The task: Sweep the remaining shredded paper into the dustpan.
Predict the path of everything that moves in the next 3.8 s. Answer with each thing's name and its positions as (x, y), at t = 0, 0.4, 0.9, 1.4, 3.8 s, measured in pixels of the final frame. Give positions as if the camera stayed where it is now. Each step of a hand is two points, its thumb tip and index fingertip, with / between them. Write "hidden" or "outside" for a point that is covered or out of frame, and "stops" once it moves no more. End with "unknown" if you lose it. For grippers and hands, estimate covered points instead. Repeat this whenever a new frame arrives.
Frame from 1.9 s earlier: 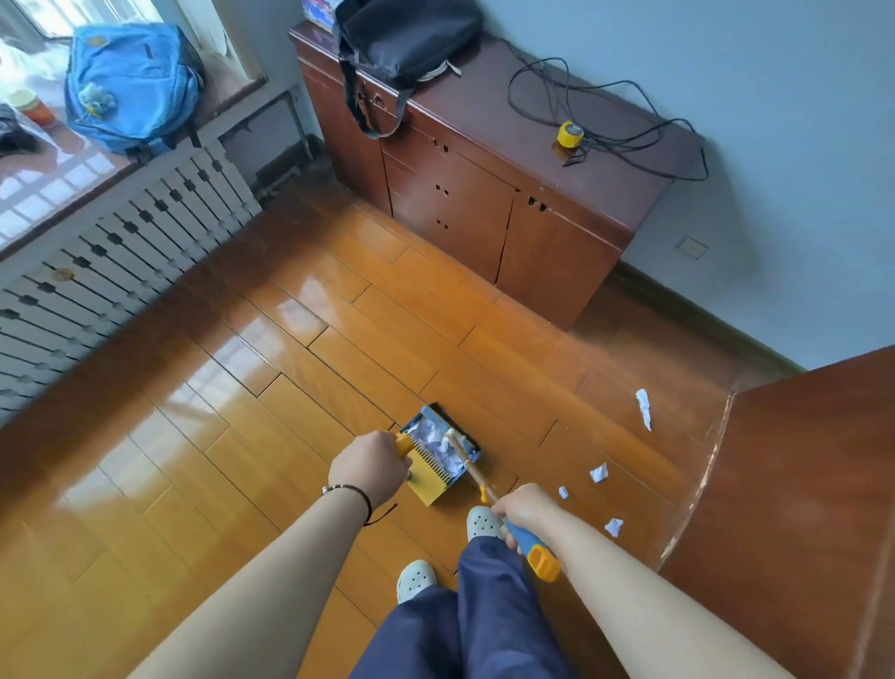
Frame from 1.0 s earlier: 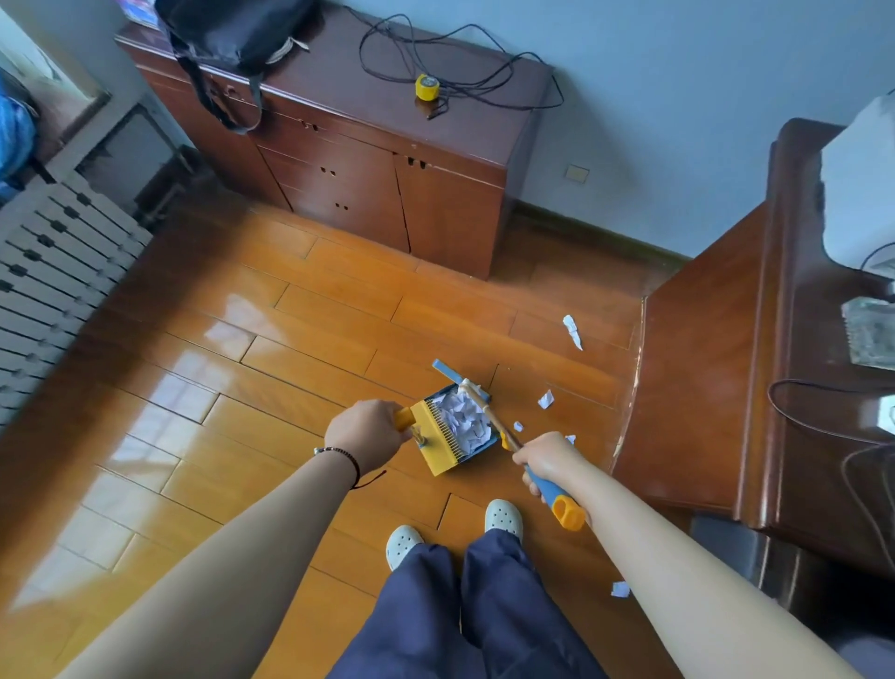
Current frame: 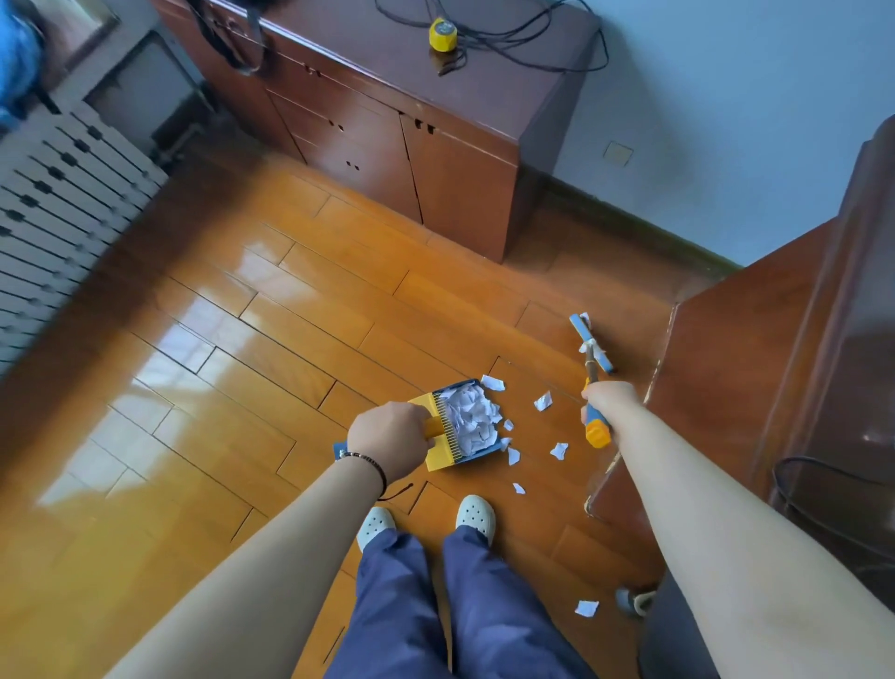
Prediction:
broom with blue and orange handle: (592, 367) (544, 418) (490, 500) (488, 480) hidden
yellow and blue long-handled dustpan: (450, 427) (450, 436) (409, 467) (347, 520) outside
pile of shredded white paper: (471, 419) (471, 419) (471, 419) (412, 460) outside
long white paper strip: (585, 322) (585, 322) (497, 409) (457, 446) hidden
left hand: (429, 430)/(420, 421) (431, 429)/(420, 426) (373, 467)/(362, 464) (313, 517)/(301, 513) outside
right hand: (588, 399)/(588, 401) (555, 469)/(555, 468) (508, 557)/(506, 559) (491, 520)/(502, 527) unknown

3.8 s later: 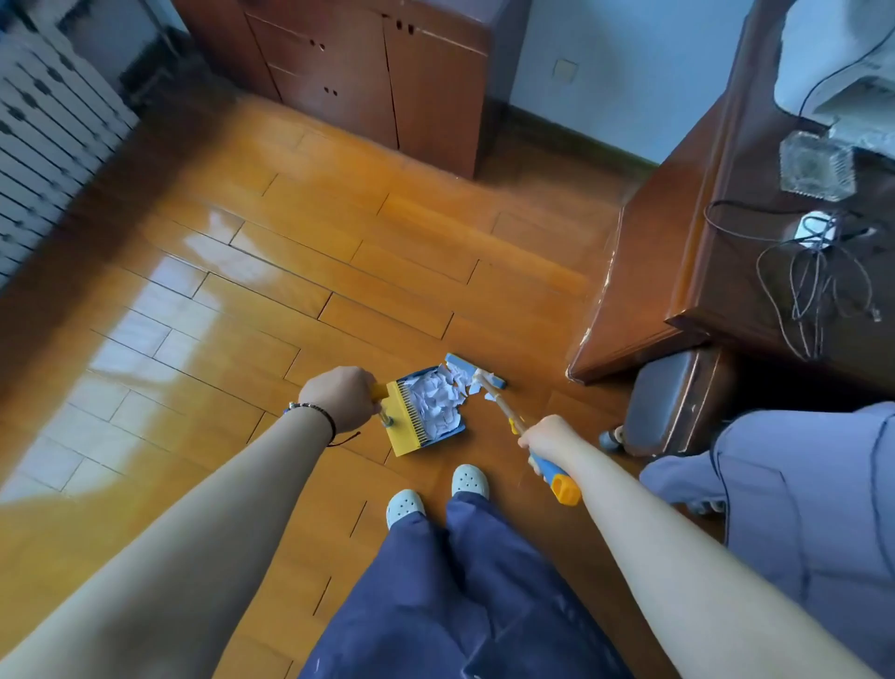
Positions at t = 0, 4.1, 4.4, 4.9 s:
yellow and blue long-handled dustpan: (414, 414) (412, 439) (403, 441) (375, 452)
pile of shredded white paper: (435, 399) (435, 399) (417, 428) (387, 438)
left hand: (379, 398)/(366, 399) (377, 420)/(366, 421) (372, 423)/(360, 422) (328, 446)/(318, 451)

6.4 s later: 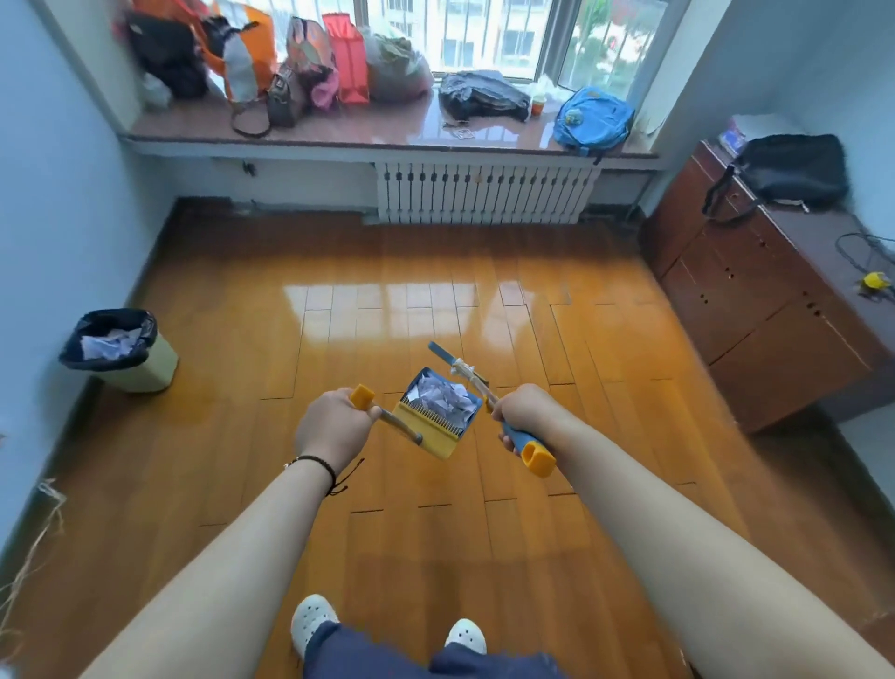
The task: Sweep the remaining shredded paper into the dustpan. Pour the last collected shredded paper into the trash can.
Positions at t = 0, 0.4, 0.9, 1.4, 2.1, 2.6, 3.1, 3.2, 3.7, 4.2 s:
broom with blue and orange handle: (482, 388) (308, 346) (231, 329) (344, 341) (477, 374) (492, 383) (506, 392) (486, 386) (437, 380) (362, 323)
yellow and blue long-handled dustpan: (434, 417) (269, 378) (171, 352) (263, 370) (364, 361) (422, 361) (428, 360) (429, 362) (410, 359) (337, 320)
pile of shredded white paper: (443, 400) (283, 362) (192, 339) (289, 362) (380, 368) (439, 369) (439, 369) (439, 369) (421, 362) (354, 314)
left hand: (376, 405)/(373, 419) (220, 378)/(212, 392) (115, 368)/(110, 379) (212, 371)/(208, 382) (330, 350)/(325, 355) (389, 347)/(383, 347) (408, 345)/(401, 345) (408, 345)/(400, 346) (394, 344)/(382, 347) (295, 324)/(290, 335)
right hand: (505, 412)/(498, 411) (337, 372)/(334, 374) (254, 350)/(251, 354) (352, 366)/(352, 368) (469, 393)/(467, 395) unknown

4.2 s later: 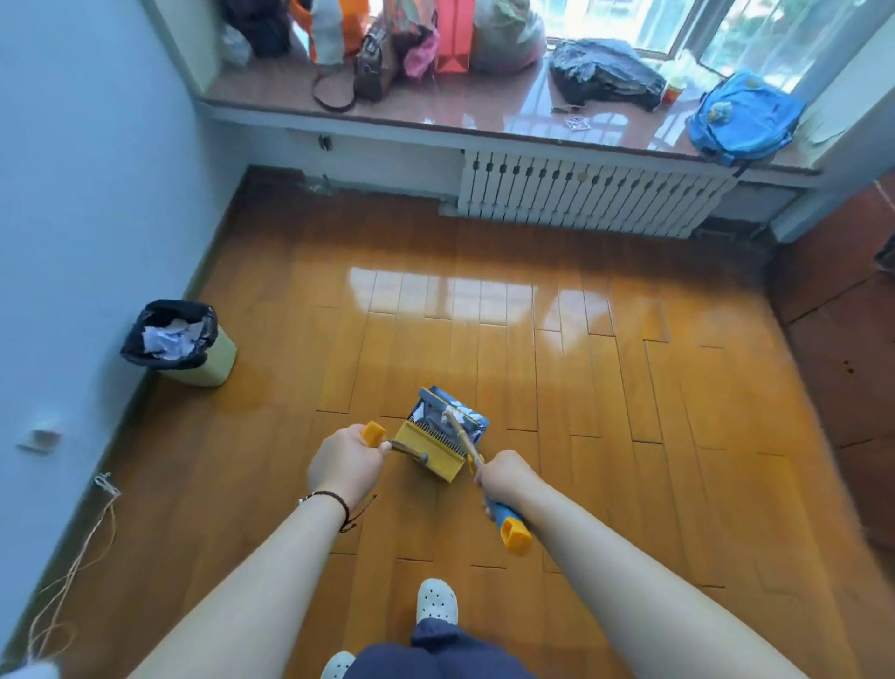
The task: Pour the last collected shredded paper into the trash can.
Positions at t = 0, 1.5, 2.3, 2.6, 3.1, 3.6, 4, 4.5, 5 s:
broom with blue and orange handle: (467, 444) outside outside outside outside outside outside outside outside
yellow and blue long-handled dustpan: (438, 438) outside outside outside outside outside outside outside outside
pile of shredded white paper: (456, 423) outside outside outside outside (164, 336) stops
left hand: (384, 439)/(377, 455) outside outside outside outside outside outside outside outside
right hand: (484, 477)/(483, 479) (9, 321)/(8, 326) outside outside outside outside outside outside outside

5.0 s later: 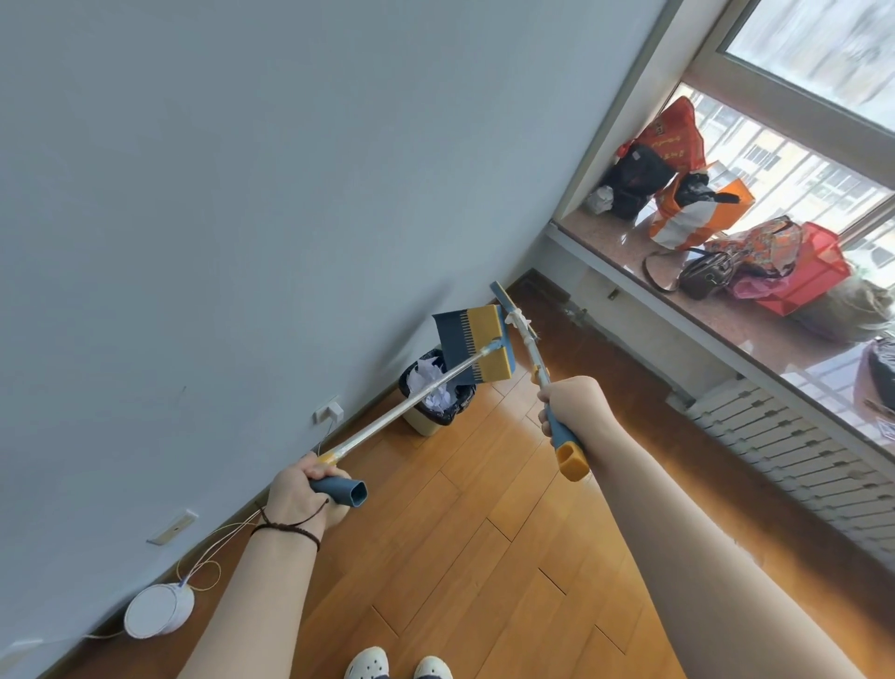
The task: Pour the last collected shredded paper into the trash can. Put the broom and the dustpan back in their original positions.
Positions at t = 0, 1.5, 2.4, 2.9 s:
broom with blue and orange handle: (536, 357) (651, 349) (560, 246) (518, 227)
yellow and blue long-handled dustpan: (474, 344) (618, 322) (538, 264) (520, 253)
left hand: (321, 450)/(328, 456) (591, 304)/(580, 300) (525, 247)/(523, 246) (497, 228)/(498, 225)
right hand: (541, 400)/(541, 404) (662, 334)/(648, 334) (565, 241)/(561, 240) (519, 227)/(520, 223)

